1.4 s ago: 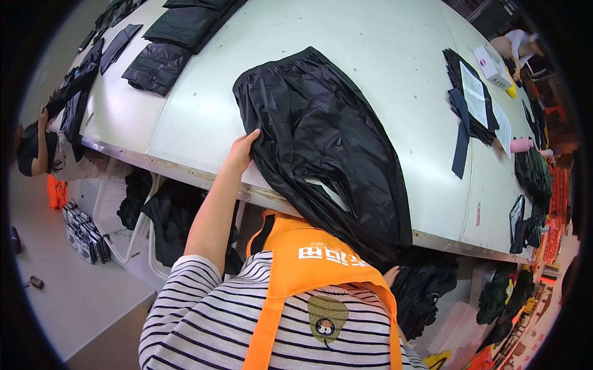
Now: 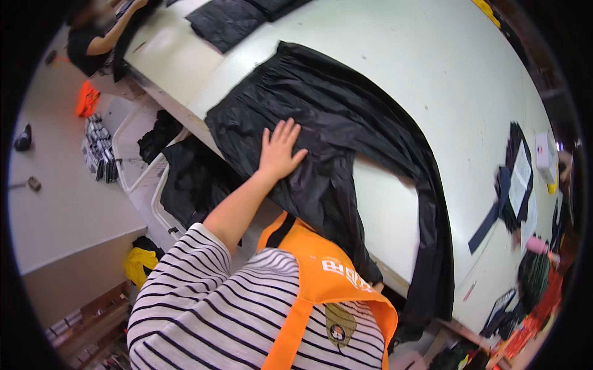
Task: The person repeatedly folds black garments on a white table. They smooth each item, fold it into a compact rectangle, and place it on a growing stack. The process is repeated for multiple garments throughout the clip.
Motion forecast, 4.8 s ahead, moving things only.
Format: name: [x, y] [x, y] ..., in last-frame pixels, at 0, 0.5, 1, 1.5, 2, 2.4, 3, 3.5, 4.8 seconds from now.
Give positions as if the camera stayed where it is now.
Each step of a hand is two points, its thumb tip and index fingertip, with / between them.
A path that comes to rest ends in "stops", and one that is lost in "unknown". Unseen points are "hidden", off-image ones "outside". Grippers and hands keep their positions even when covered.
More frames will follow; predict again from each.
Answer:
black pants: [329, 139] [322, 133] [285, 118] [286, 120] [294, 116] [302, 121] [301, 122] [304, 117] [295, 122]
pink thread snips: [470, 291] [470, 291] [470, 291] [447, 218] [338, 64] [328, 45] [319, 43] [320, 42] [239, 123]
left hand: [301, 152]/[293, 126] [281, 132]/[276, 110] [257, 145]/[253, 125] [244, 141]/[227, 126] [303, 134]/[305, 119] [304, 68]/[304, 55] [312, 72]/[307, 61] [311, 64]/[307, 63] [218, 168]/[214, 179]
right hand: [367, 278]/[371, 275] [430, 255]/[439, 259] [462, 281]/[465, 281] [490, 228]/[487, 227] [342, 81]/[349, 82] [342, 71]/[348, 67] [327, 70]/[328, 70] [322, 67]/[329, 66] [247, 155]/[255, 146]

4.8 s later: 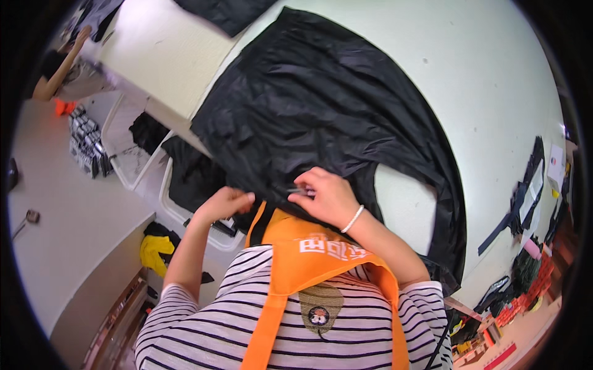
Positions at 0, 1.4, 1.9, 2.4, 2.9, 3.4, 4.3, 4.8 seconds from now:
black pants: [347, 143] [355, 118] [362, 129] [362, 129] [360, 129] [359, 129] [359, 134] [366, 124]
pink thread snips: [304, 192] [313, 182] [332, 221] [321, 221] [324, 226] [311, 225] [315, 262] [340, 208]
left hand: [254, 197]/[248, 206] [274, 160]/[283, 179] [280, 164]/[294, 173] [284, 168]/[296, 177] [283, 174]/[295, 184] [285, 179]/[297, 196] [282, 173]/[285, 182] [284, 170]/[291, 187]
right hand: [296, 195]/[304, 180] [297, 168]/[303, 162] [326, 205]/[336, 196] [317, 202]/[327, 193] [321, 208]/[331, 199] [309, 207]/[320, 197] [308, 227]/[315, 221] [322, 185]/[328, 184]

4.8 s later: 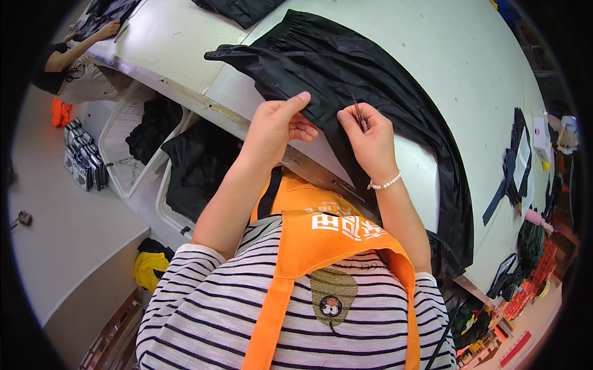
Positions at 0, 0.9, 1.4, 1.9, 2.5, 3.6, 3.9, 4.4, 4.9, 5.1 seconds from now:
black pants: [361, 94] [361, 91] [363, 93] [360, 95] [355, 112] [401, 126] [405, 130] [405, 130] [405, 128] [422, 153]
pink thread snips: [359, 116] [357, 109] [348, 122] [340, 122] [415, 191] [488, 251] stops
navy fabric strip: [500, 192] [500, 192] [500, 192] [500, 192] [500, 192] [500, 192] [501, 177] [508, 166] stops
stack of black garments topped with a printed sheet: [520, 155] [520, 155] [520, 155] [520, 155] [520, 155] [520, 155] [519, 160] [526, 157] [525, 168] [525, 168]
left hand: [307, 94]/[312, 115] [309, 93]/[310, 112] [318, 93]/[318, 114] [306, 97]/[311, 120] [219, 101]/[222, 103] [311, 127]/[315, 104] [316, 133]/[318, 109] [313, 134]/[314, 110] [344, 133]/[343, 114] [342, 142]/[348, 116]
right hand: [337, 117]/[341, 119] [348, 117]/[356, 110] [337, 124]/[348, 116] [329, 126]/[338, 119] [398, 190]/[406, 184] [491, 212]/[499, 211] [499, 173]/[510, 172] [508, 167]/[517, 169] [468, 255]/[470, 257] [500, 255]/[498, 255]

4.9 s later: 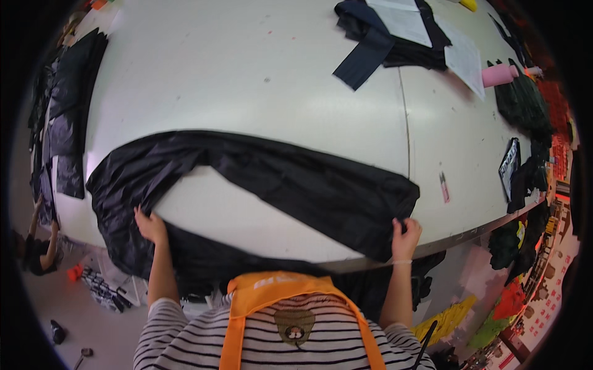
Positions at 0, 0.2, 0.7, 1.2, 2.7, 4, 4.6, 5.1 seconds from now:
black pants: [190, 162] [186, 187] [212, 202] [181, 180] [175, 201] [242, 203] [209, 223] [215, 235]
left hand: [149, 215]/[139, 205] [147, 226]/[137, 208] [147, 231]/[138, 212] [148, 222]/[134, 204] [119, 262]/[122, 254] [104, 261]/[106, 251] [92, 261]/[95, 251] [72, 245]/[76, 236]
right hand: [399, 220]/[408, 218] [457, 191]/[456, 190] [432, 176]/[430, 176] [483, 144]/[477, 146] [350, 268]/[355, 267] [404, 227]/[410, 222] [431, 226]/[429, 224] [491, 262]/[489, 250]

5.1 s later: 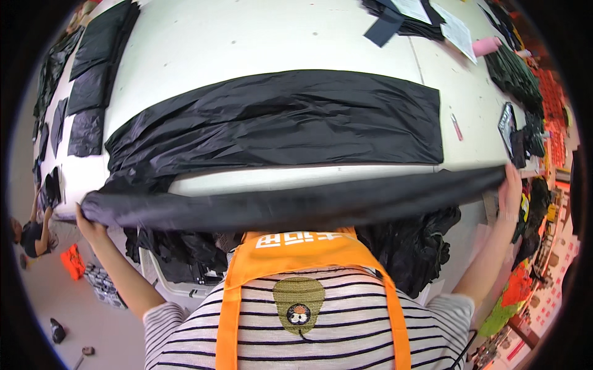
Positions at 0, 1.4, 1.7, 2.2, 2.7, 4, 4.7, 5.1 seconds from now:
black pants: [269, 148] [324, 124] [297, 119] [249, 147] [193, 151] [160, 146] [284, 161] [284, 161]
left hand: [78, 203]/[86, 194] [158, 176]/[151, 162] [130, 177]/[125, 159] [170, 218]/[145, 207] [110, 151]/[107, 157] [111, 150]/[103, 145] [217, 183]/[211, 156] [285, 179]/[302, 161]
right hand: [509, 166]/[504, 158] [439, 154]/[445, 151] [428, 163]/[434, 159] [436, 119]/[444, 106] [201, 100]/[207, 99] [174, 150]/[167, 138] [178, 119]/[174, 103] [313, 83]/[318, 77]

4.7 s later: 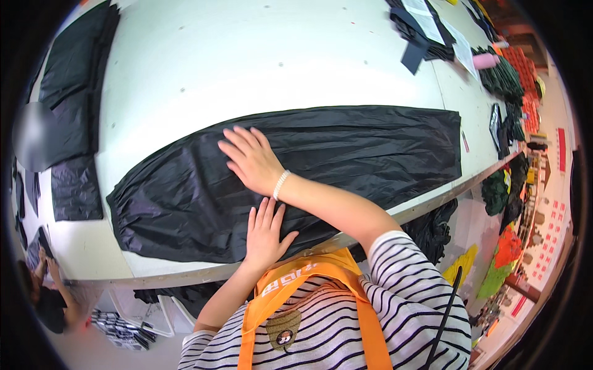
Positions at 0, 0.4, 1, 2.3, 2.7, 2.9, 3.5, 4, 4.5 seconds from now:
black pants: [287, 166] [287, 166] [287, 166] [287, 166] [313, 164] [313, 176] [298, 187] [264, 204] [228, 220]
left hand: [294, 234]/[282, 206] [356, 216]/[370, 198] [365, 221]/[370, 199] [197, 250]/[197, 224] [179, 236]/[182, 225] [193, 258]/[196, 240] [194, 209]/[176, 220] [204, 214]/[187, 223] [136, 251]/[135, 247]
right hand: [231, 166]/[223, 145] [371, 117]/[375, 111] [425, 114]/[435, 109] [432, 186]/[427, 168] [410, 175]/[403, 162] [431, 175]/[425, 172] [414, 144]/[424, 141] [236, 226]/[218, 206] [238, 221]/[221, 197]

